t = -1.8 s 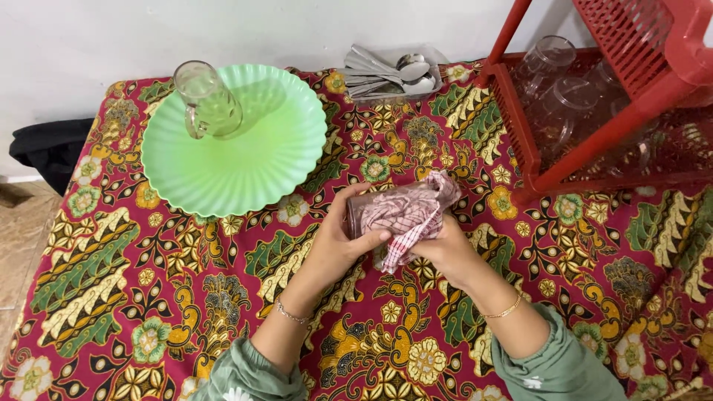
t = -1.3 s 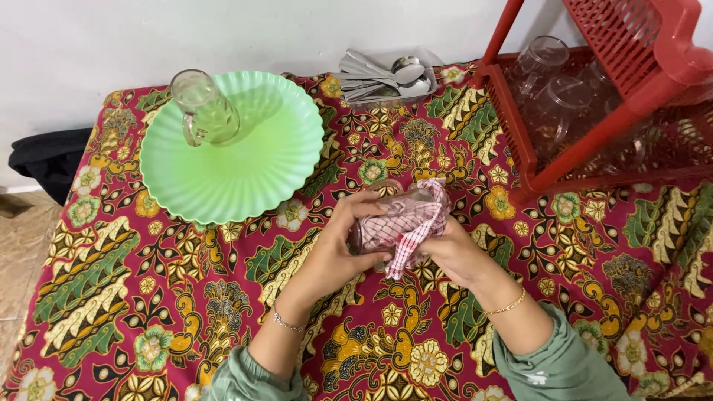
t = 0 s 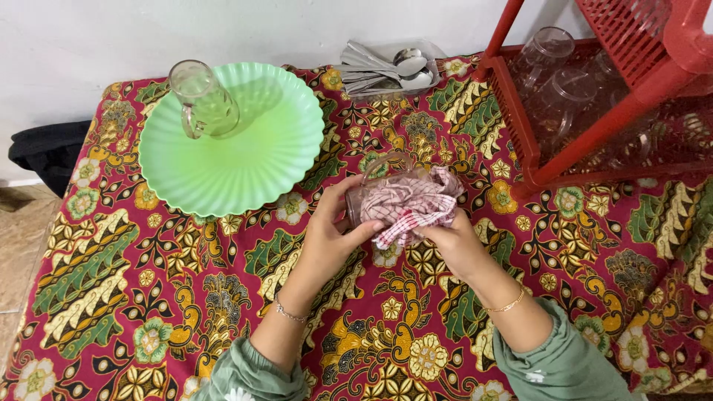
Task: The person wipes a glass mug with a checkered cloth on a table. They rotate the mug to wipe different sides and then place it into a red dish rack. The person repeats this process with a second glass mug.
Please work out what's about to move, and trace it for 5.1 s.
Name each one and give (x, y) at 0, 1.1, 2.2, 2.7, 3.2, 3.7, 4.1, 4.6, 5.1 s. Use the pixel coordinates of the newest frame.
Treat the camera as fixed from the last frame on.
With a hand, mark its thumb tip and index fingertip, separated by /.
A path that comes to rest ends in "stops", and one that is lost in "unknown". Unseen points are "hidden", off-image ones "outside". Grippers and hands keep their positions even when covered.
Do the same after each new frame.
red and white checkered cloth: (416, 208) (428, 201) (428, 199) (426, 201) (420, 208) (423, 208) (417, 206) (423, 202) (422, 202)
left hand: (382, 226)/(361, 177) (393, 238)/(397, 202) (395, 231)/(369, 183) (396, 227)/(366, 186) (370, 206)/(354, 173) (394, 233)/(374, 176) (360, 202)/(358, 176) (389, 223)/(369, 180) (388, 220)/(368, 177)
right hand: (415, 226)/(405, 206) (427, 206)/(421, 189) (435, 208)/(425, 192) (418, 217)/(416, 213) (413, 223)/(406, 213) (417, 218)/(409, 204) (406, 234)/(396, 227) (422, 209)/(413, 209) (426, 215)/(419, 216)

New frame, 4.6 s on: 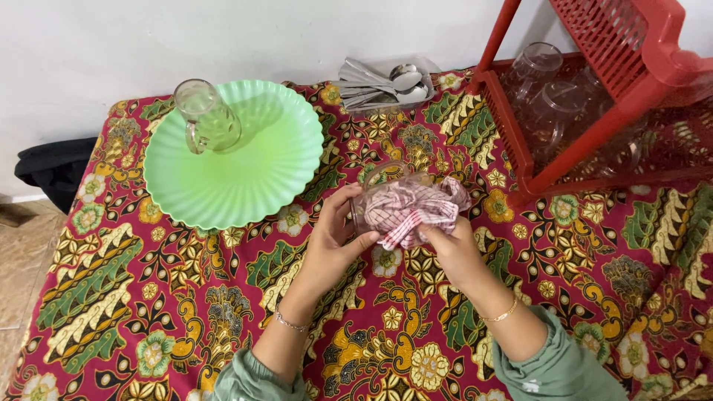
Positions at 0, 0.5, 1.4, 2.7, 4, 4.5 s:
clear glass mug: (393, 205) (392, 205) (382, 208) (379, 210) (392, 211) (399, 227)
red and white checkered cloth: (417, 212) (416, 212) (422, 207) (410, 214) (414, 220) (415, 240)
left hand: (383, 233)/(363, 190) (382, 229)/(363, 188) (352, 211)/(353, 182) (357, 214)/(352, 192) (380, 243)/(368, 191) (389, 258)/(373, 189)
right hand: (417, 218)/(408, 218) (420, 224)/(414, 225) (422, 216)/(414, 208) (401, 241)/(392, 229) (410, 239)/(400, 216) (405, 269)/(381, 236)

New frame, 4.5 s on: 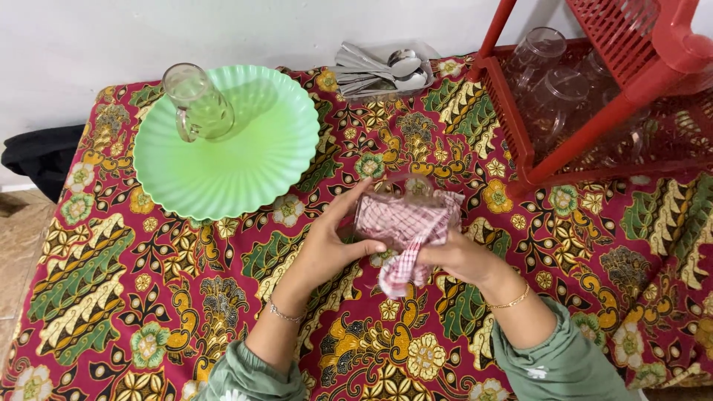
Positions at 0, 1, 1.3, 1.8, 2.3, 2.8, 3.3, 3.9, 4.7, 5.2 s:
clear glass mug: (399, 217) (387, 206) (390, 199) (398, 205) (385, 203) (385, 203) (383, 200) (380, 200) (380, 201) (385, 210)
red and white checkered cloth: (414, 231) (423, 210) (426, 208) (434, 205) (422, 206) (421, 208) (416, 207) (413, 215) (414, 211) (421, 211)
left hand: (388, 248)/(372, 178) (395, 238)/(370, 177) (354, 197)/(351, 166) (386, 238)/(371, 185) (389, 238)/(350, 161) (376, 220)/(355, 167) (366, 211)/(346, 170) (375, 226)/(351, 175) (375, 225)/(357, 185) (387, 238)/(373, 197)
right hand: (404, 260)/(380, 226) (425, 203)/(415, 181) (419, 207)/(411, 191) (438, 197)/(425, 183) (411, 220)/(405, 207) (405, 221)/(406, 206) (405, 230)/(404, 210) (399, 241)/(399, 216) (411, 228)/(404, 212) (436, 190)/(410, 177)

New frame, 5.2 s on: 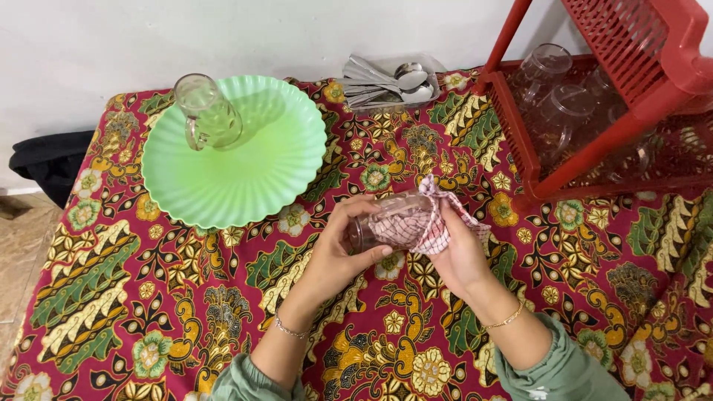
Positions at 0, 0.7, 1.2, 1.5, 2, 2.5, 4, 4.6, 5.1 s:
clear glass mug: (391, 222) (388, 210) (375, 211) (387, 218) (383, 213) (392, 214) (388, 215) (370, 216) (376, 216)
left hand: (392, 249)/(379, 208) (362, 237)/(384, 217) (358, 212)/(344, 182) (388, 247)/(365, 189) (360, 214)/(354, 188) (382, 235)/(373, 191) (376, 246)/(372, 215) (326, 198)/(339, 182) (386, 248)/(364, 202)
right hand: (441, 202)/(415, 188) (413, 220)/(410, 202) (400, 245)/(402, 218) (408, 229)/(405, 211) (396, 250)/(396, 229) (413, 233)/(407, 218) (426, 216)/(410, 203) (405, 242)/(405, 213) (416, 227)/(411, 209)

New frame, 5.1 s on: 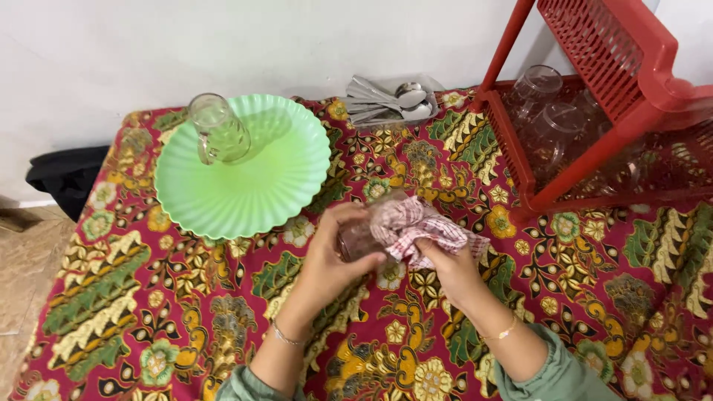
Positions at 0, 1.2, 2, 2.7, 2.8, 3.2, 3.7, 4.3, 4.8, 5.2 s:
clear glass mug: (377, 228) (378, 221) (395, 220) (382, 223) (379, 219) (386, 216) (393, 220) (386, 219) (382, 220) (393, 223)
red and white checkered cloth: (421, 231) (422, 225) (434, 225) (425, 229) (420, 229) (426, 226) (427, 226) (430, 228) (432, 233) (431, 227)
left hand: (386, 259)/(365, 214) (372, 231)/(358, 203) (391, 257)/(389, 232) (400, 259)/(360, 196) (365, 223)/(349, 191) (388, 259)/(365, 197) (390, 257)/(374, 203) (384, 241)/(365, 200) (364, 228)/(343, 196) (388, 258)/(367, 189)
right hand: (415, 239)/(411, 221) (415, 236)/(414, 219) (435, 220)/(421, 207) (414, 236)/(410, 220) (409, 246)/(408, 224) (419, 242)/(417, 218) (426, 227)/(419, 212) (430, 222)/(417, 212) (427, 224)/(415, 211) (424, 223)/(415, 210)

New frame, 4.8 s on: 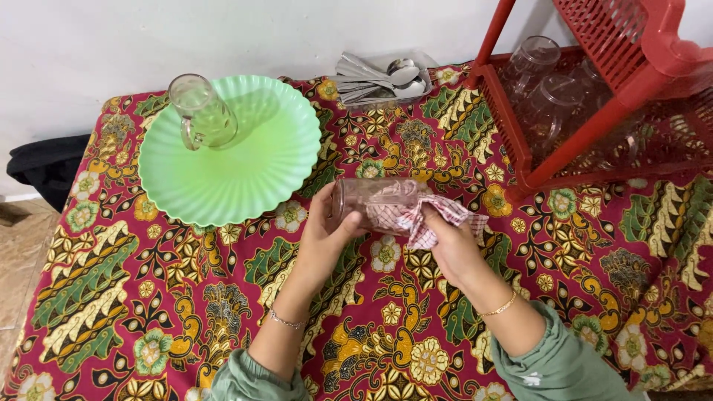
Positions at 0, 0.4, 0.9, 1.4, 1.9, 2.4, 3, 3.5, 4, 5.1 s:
clear glass mug: (377, 206) (387, 209) (385, 224) (381, 223) (500, 247) (660, 224) (622, 114) (664, 105) hidden hidden
red and white checkered cloth: (428, 218) (427, 212) (422, 221) (432, 208) (508, 267) (567, 237) (574, 211) (550, 209) (565, 152) (298, 252)
clear glass mug: (204, 113) (204, 113) (204, 113) (204, 113) (204, 113) (204, 113) (204, 113) (204, 113) (204, 113) (230, 139)
left hand: (358, 215)/(335, 183) (383, 245)/(359, 175) (388, 260)/(378, 208) (398, 247)/(372, 198) (534, 279)/(487, 225) (670, 286)/(649, 209) (546, 129)/(544, 126) (553, 134)/(552, 132) (535, 138)/(541, 122) (219, 161)/(210, 166)
right hand: (423, 209)/(410, 197) (419, 209)/(410, 196) (421, 206)/(408, 202) (408, 200)/(427, 191) (486, 289)/(529, 259) (657, 253)/(704, 232) (600, 146)/(637, 120) (573, 141)/(620, 124) (577, 117)/(665, 90) (293, 202)/(301, 167)

